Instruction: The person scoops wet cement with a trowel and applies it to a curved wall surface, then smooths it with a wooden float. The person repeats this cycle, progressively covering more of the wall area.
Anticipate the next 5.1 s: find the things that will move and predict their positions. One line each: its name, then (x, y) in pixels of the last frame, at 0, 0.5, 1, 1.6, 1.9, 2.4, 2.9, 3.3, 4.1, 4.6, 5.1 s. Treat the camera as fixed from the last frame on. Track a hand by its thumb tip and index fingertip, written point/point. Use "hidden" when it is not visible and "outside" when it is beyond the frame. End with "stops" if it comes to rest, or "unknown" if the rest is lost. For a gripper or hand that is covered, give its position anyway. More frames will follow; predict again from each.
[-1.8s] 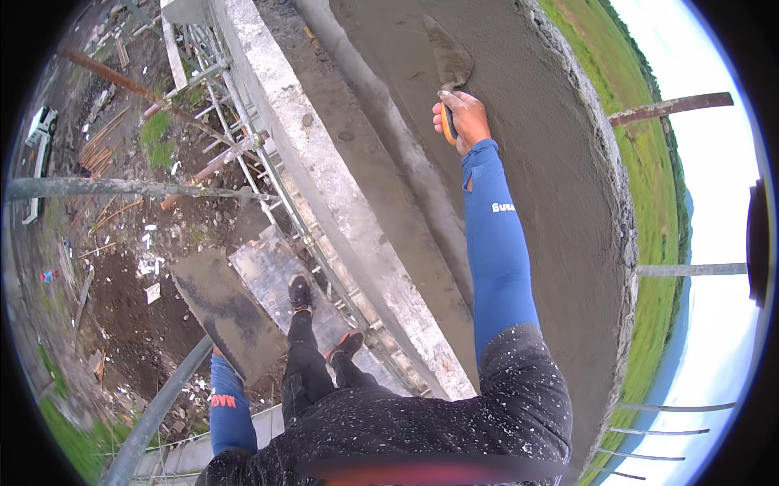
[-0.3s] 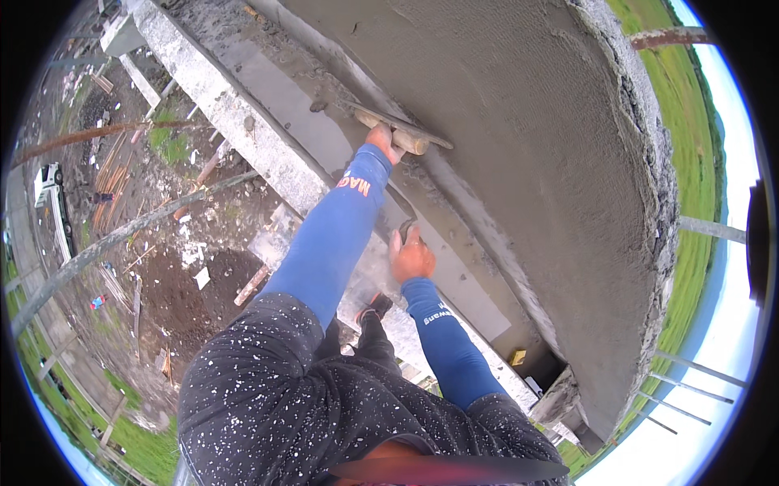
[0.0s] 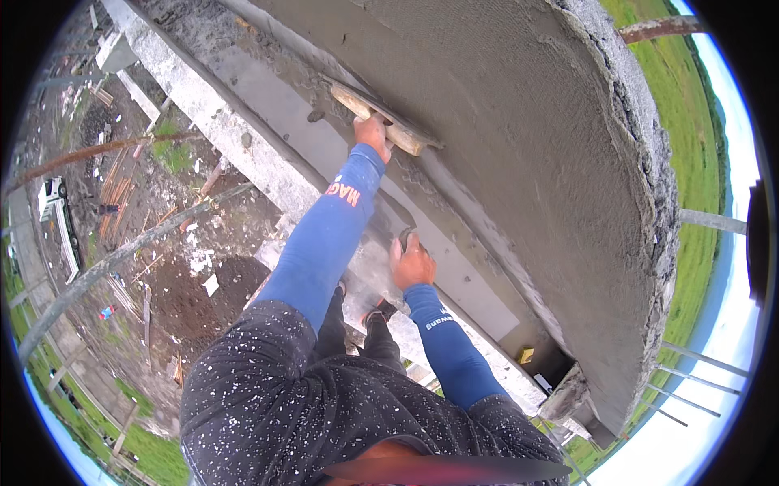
rectangular wooden float: (383, 117) (326, 46) (349, 84) (378, 136) (399, 156) (392, 121) outside outside (282, 62) (297, 43) outside
left hand: (381, 113)/(381, 107) (322, 40)/(324, 39) unknown

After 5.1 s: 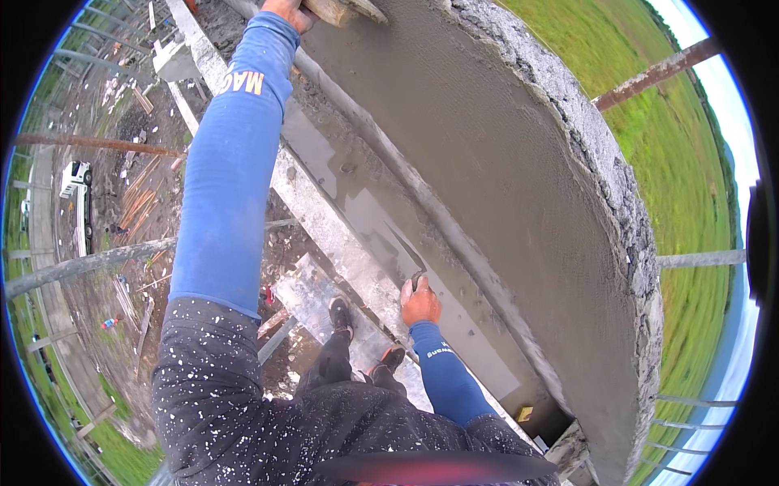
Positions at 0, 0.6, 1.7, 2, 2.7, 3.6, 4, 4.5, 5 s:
pointed steel trowel: (413, 254) (425, 224) (361, 40) (359, 78) (379, 219) stops
rectangular wooden float: (337, 7) (253, 154) (242, 341) (241, 346) (313, 128) (368, 112) (342, 2) (272, 20) (365, 145)
left hand: outside (239, 146)/(259, 134) (234, 325)/(247, 317) (239, 339)/(252, 331) (299, 125)/(316, 124) (372, 110)/(373, 104) outside outside (368, 138)/(373, 132)
right hand: (410, 283)/(421, 283) (426, 261)/(432, 260) (367, 73)/(385, 75) (361, 116)/(378, 113) (376, 242)/(393, 246) stops

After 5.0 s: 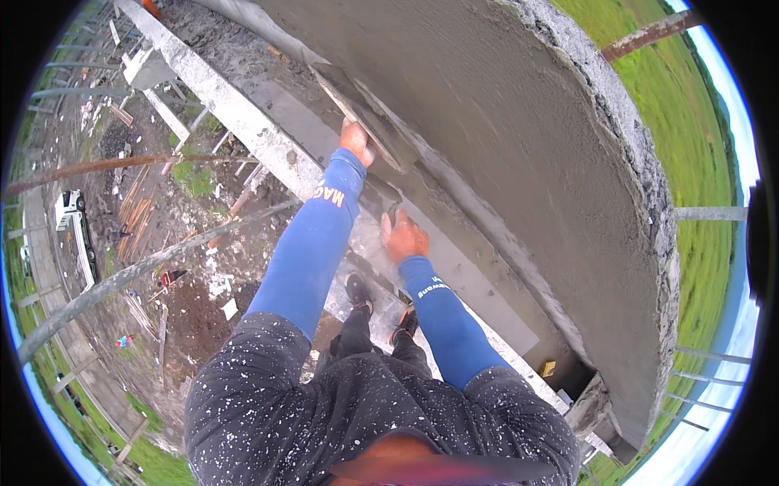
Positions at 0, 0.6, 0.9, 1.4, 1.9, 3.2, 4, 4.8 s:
pointed steel trowel: (388, 193) (388, 194) (388, 186) (387, 192) (400, 180) (434, 205) (428, 218) (422, 213)
rectangular wooden float: (364, 117) (389, 87) outside (230, 62) (284, 190) (312, 195) (383, 107) (307, 201)
left hand: (366, 109)/(371, 102) (390, 85)/(391, 79) outside (218, 36)/(233, 18) (286, 189)/(296, 172) (298, 201)/(311, 188) (386, 104)/(387, 96) unknown
right hand: (386, 217)/(400, 218) (384, 217)/(398, 215) (384, 216)/(400, 215) (388, 214)/(400, 215) (419, 224)/(430, 216) (432, 236)/(446, 236) (424, 242)/(440, 241) (424, 237)/(439, 237)

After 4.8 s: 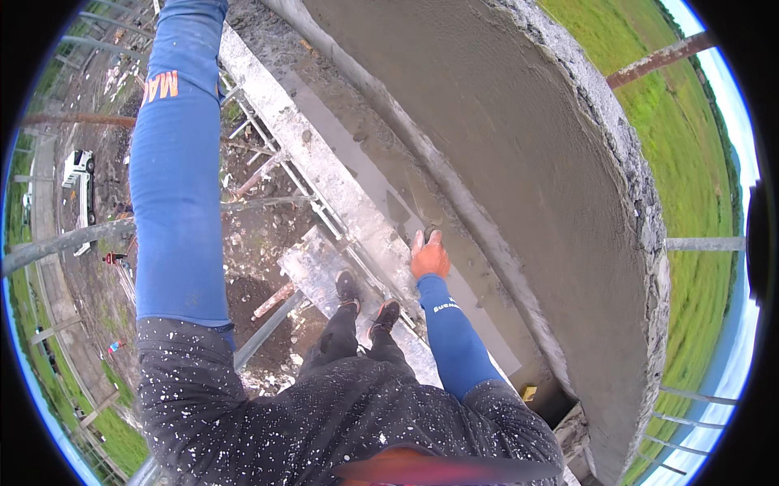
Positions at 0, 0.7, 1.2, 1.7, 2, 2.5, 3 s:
pointed steel trowel: (420, 210) (484, 280) (490, 294) (485, 302) (486, 298) (488, 290) (517, 364)
rectangular wooden float: (314, 177) (230, 268) (353, 199) (415, 153) (414, 128) (482, 35) (442, 232)
left hand: outside (242, 262)/(250, 248) (354, 200)/(365, 192) (420, 144)/(429, 142) (422, 124)/(422, 120) (481, 12)/(490, 6) (446, 252)/(452, 223)
right hand: (419, 233)/(434, 237) (476, 307)/(484, 304) (484, 322)/(491, 325) (481, 325)/(489, 329) (481, 325)/(488, 327) (482, 319)/(489, 322) (499, 386)/(503, 388)

